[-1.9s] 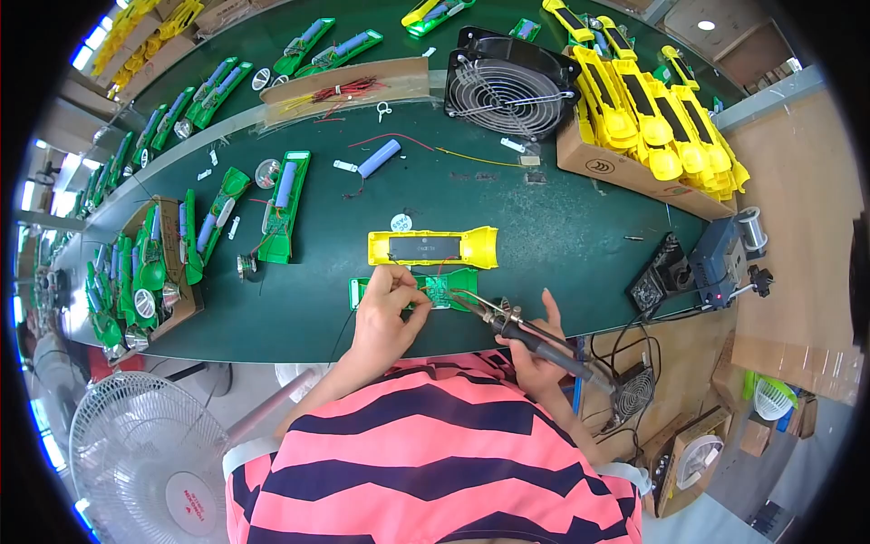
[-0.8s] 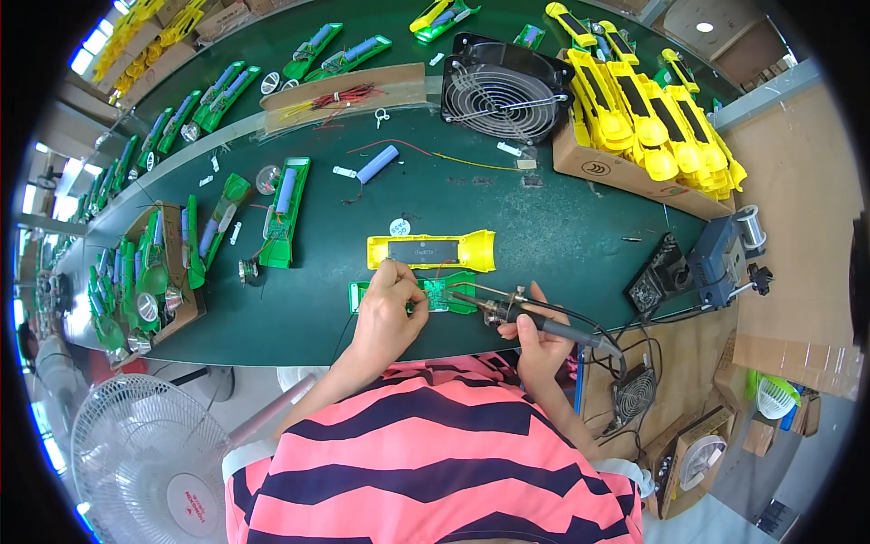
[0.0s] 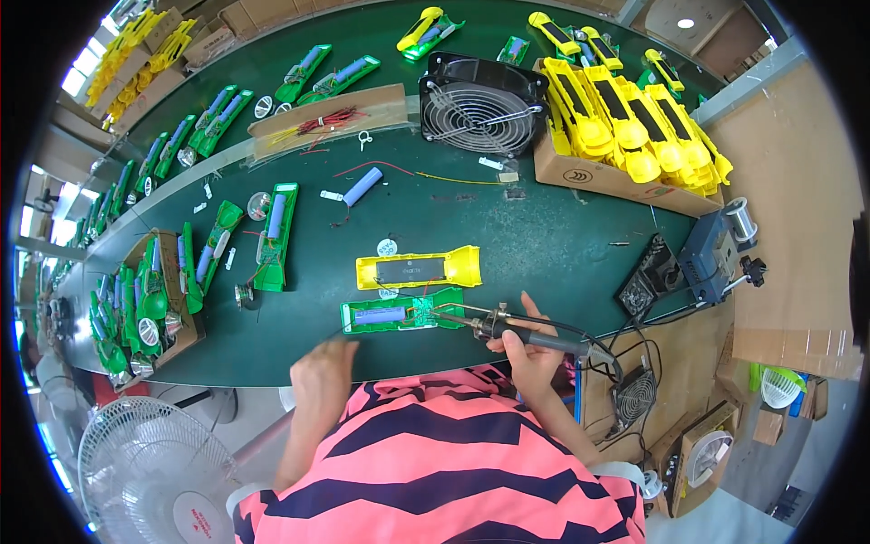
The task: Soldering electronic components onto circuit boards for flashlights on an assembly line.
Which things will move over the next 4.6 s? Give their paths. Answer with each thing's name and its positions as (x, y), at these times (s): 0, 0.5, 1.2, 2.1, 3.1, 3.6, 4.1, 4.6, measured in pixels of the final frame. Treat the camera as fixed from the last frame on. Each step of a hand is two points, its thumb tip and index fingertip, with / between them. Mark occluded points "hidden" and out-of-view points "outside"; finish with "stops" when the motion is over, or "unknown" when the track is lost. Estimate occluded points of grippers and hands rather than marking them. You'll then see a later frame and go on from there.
soldering iron: (527, 336) (529, 336) (522, 329) (553, 321) (600, 288) (596, 287) (653, 172) (674, 143)
green flashlight half with circuit board: (405, 313) (405, 310) (405, 308) (409, 305) (302, 23) (330, 45) stops
yellow flashlight cover with solar panel: (419, 269) (419, 269) (419, 269) (424, 262) (289, 17) (316, 39) stops
green flashlight half with circuit board: (304, 72) (304, 72) (304, 72) (304, 72) (304, 72) (340, 39) (293, 7) (396, 323)
left hand: (354, 349)/(343, 353) (409, 334)/(414, 324) (408, 333)/(414, 326) (369, 274)/(369, 252) (294, 53)/(269, 46) (351, 56)/(341, 56) (265, 35)/(261, 2) (365, 325)/(347, 303)
right hand: (502, 334)/(505, 320) (506, 332)/(507, 324) (498, 327)/(502, 318) (535, 320)/(542, 304) (593, 283)/(594, 278) (585, 285)/(593, 279) (646, 171)/(661, 152) (674, 140)/(678, 107)

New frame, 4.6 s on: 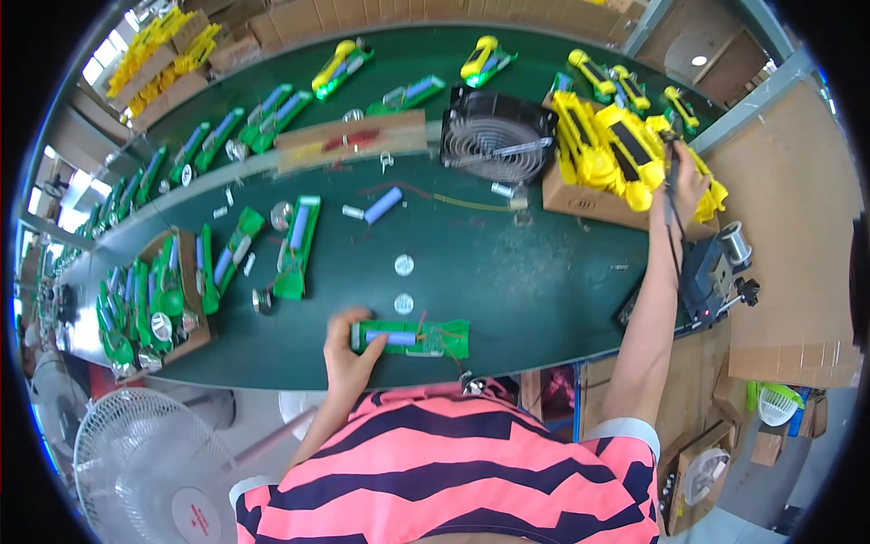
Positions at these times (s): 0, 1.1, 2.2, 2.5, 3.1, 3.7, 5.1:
soldering iron: (672, 177) (531, 295) (510, 325) (507, 326) (530, 340) (524, 332) (529, 316)
green flashlight half with circuit board: (411, 339) (406, 347) (420, 355) stops
yellow flashlight cover with solar panel: hidden (469, 294) (445, 324) (445, 324) (461, 326) (467, 325) (428, 315)
left hand: (378, 340)/(363, 318) (472, 396)/(481, 394) (414, 321)/(415, 320) (412, 318)/(412, 318) (411, 317)/(411, 319) (446, 358)/(456, 345) (430, 323)/(436, 318)
right hand: (672, 174)/(676, 143) (524, 303)/(531, 283) (493, 322)/(492, 320) (491, 324)/(490, 320) (518, 349)/(533, 331) (500, 354)/(522, 318) (514, 316)/(515, 310)

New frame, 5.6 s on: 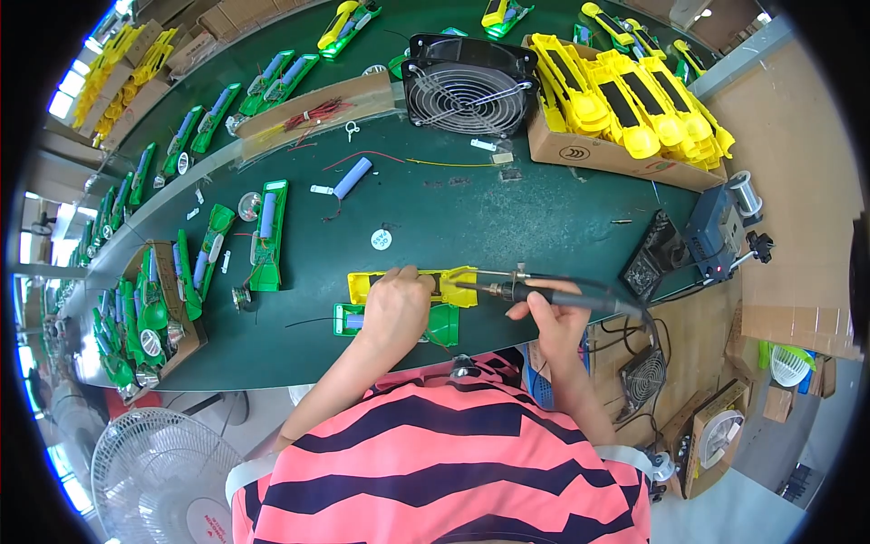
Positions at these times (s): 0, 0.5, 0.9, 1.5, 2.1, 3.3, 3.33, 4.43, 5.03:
soldering iron: (538, 294) (465, 308) (469, 294) (513, 328) (522, 327) (528, 325) (528, 324) (527, 318) (546, 310)
green flashlight half with circuit board: (397, 322) (397, 322) (403, 311) (408, 294) stops
yellow flashlight cover with solar panel: (413, 286) (413, 285) (414, 272) (419, 253) stops
left hand: (418, 295)/(422, 291) (418, 293)/(421, 292) (413, 309)/(404, 283) (408, 309)/(408, 303) (412, 304)/(410, 301) (333, 315)/(328, 311) (333, 315)/(328, 306) (407, 324)/(416, 309) (409, 322)/(417, 307)
right hand: (528, 296)/(529, 282) (445, 351)/(458, 291) (452, 334)/(467, 276) (488, 328)/(494, 320) (496, 326)/(504, 309) (508, 324)/(514, 309) (507, 323)/(513, 309) (497, 318)/(504, 309) (523, 311)/(528, 294)

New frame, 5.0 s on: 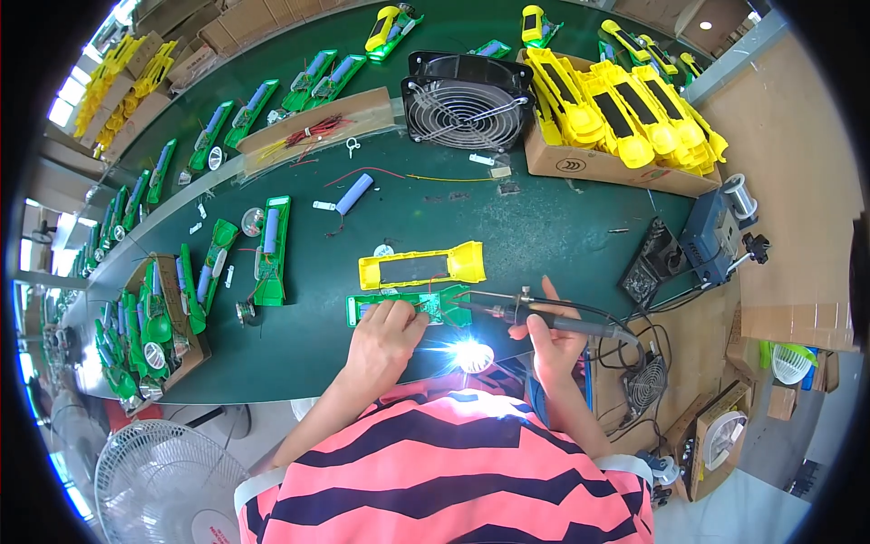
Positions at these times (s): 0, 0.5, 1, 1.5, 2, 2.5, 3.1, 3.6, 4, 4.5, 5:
soldering iron: (546, 320) (584, 312) (605, 286) (603, 291) (616, 281) (684, 131) (709, 223) (532, 315) (494, 324) (501, 304) (488, 299)
green flashlight half with circuit board: (411, 307) (409, 302) (428, 296) (310, 48) (332, 47) stops
yellow flashlight cover with solar panel: (421, 268) (416, 262) (403, 279) (288, 40) (319, 44) stops
green flashlight half with circuit board: (309, 79) (309, 79) (309, 79) (309, 79) (329, 60) (276, 214) (395, 339) (401, 342) (395, 347) stops
yellow flashlight cover with solar panel: hidden hidden hidden hidden hidden hidden (637, 173) (482, 280) (448, 295) (436, 312) (435, 308)
yellow flashlight cover with solar panel: hidden hidden hidden hidden hidden hidden (668, 157) (498, 249) stops
left hand: (413, 334)/(420, 319) (359, 258)/(366, 240) (382, 304)/(362, 295) (311, 66)/(285, 67) (327, 71)/(317, 47) (249, 188)/(234, 186) (382, 359)/(379, 351) (441, 327)/(458, 314) (402, 300)/(405, 292) (379, 305)/(389, 306) (383, 306)/(389, 305)
right hand: (523, 320)/(528, 304) (567, 307)/(574, 292) (589, 282)/(602, 265) (590, 288)/(604, 270) (599, 272)/(603, 263) (659, 142)/(687, 116) (670, 214)/(680, 198) (515, 320)/(533, 307) (490, 333)/(491, 309) (481, 305)/(481, 295) (468, 299)/(466, 295)

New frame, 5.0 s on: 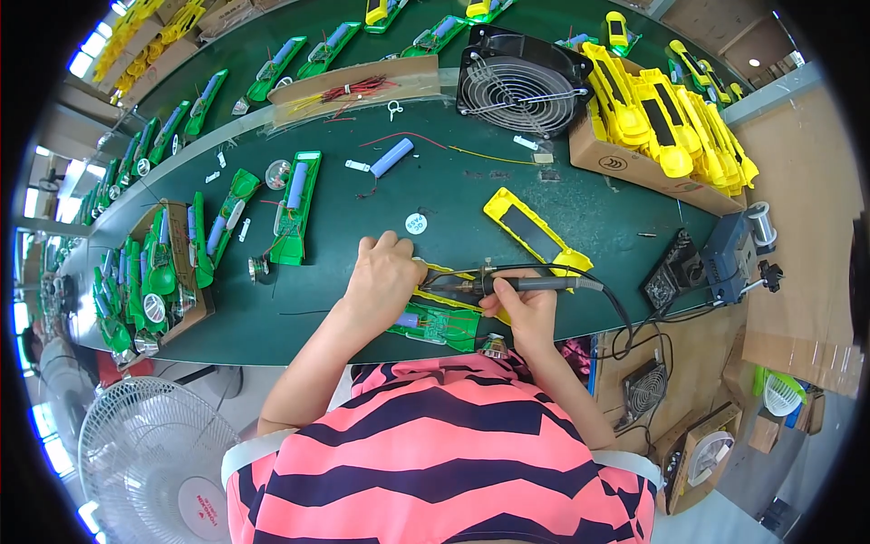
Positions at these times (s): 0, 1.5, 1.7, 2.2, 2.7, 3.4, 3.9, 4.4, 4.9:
soldering iron: (515, 284) (530, 317) (529, 317) (527, 309) (551, 316) (544, 300) (515, 325) (498, 314) (521, 306)
green flashlight half with circuit board: (423, 322) (423, 322) (423, 322) (423, 322) (423, 322) (423, 322) (423, 322) (441, 315) (434, 298)
yellow flashlight cover with solar panel: (459, 287) (464, 292) (463, 290) (458, 286) (436, 287) (436, 287) (439, 286) (445, 277) (449, 259)
left hand: (406, 278)/(412, 278) (412, 277)/(413, 278) (449, 325)/(453, 317) (454, 321)/(458, 314) (445, 294)/(446, 293) (443, 295)/(445, 292) (446, 292)/(446, 291) (428, 329)/(408, 322) (445, 316)/(451, 308)
right hand: (495, 282)/(493, 277) (504, 326)/(523, 294) (504, 326)/(524, 295) (504, 320)/(520, 287) (525, 314)/(531, 295) (526, 304)/(526, 292) (485, 344)/(507, 302) (470, 343)/(493, 291) (492, 326)/(505, 289)

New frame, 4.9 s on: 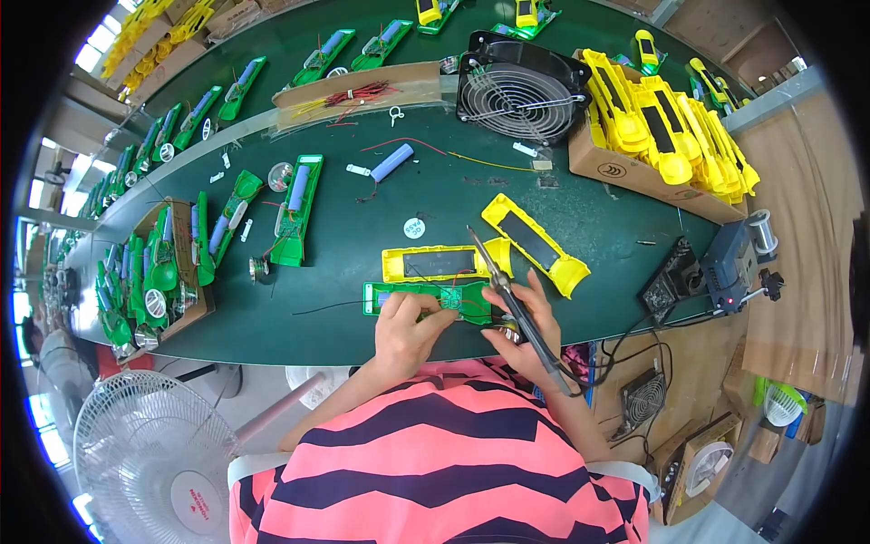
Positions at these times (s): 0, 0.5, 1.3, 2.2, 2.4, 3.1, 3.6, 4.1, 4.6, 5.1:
soldering iron: (517, 310) (539, 342) (555, 337) (543, 340) (546, 339) (546, 333) (550, 330) (560, 333) (547, 328) (564, 334)
left hand: (441, 319)/(446, 311) (428, 307)/(427, 304) (429, 308)/(427, 305) (367, 301)/(366, 290) (403, 321)/(420, 298) (428, 326)/(438, 313) (428, 324)/(438, 314) stops
right hand: (487, 329)/(501, 292) (516, 341)/(525, 321) (533, 335)/(543, 316) (521, 338)/(526, 323) (525, 336)/(529, 324) (525, 329)/(531, 319) (526, 326)/(533, 313) (538, 329)/(545, 313) (525, 323)/(530, 312) (542, 331)/(548, 314)

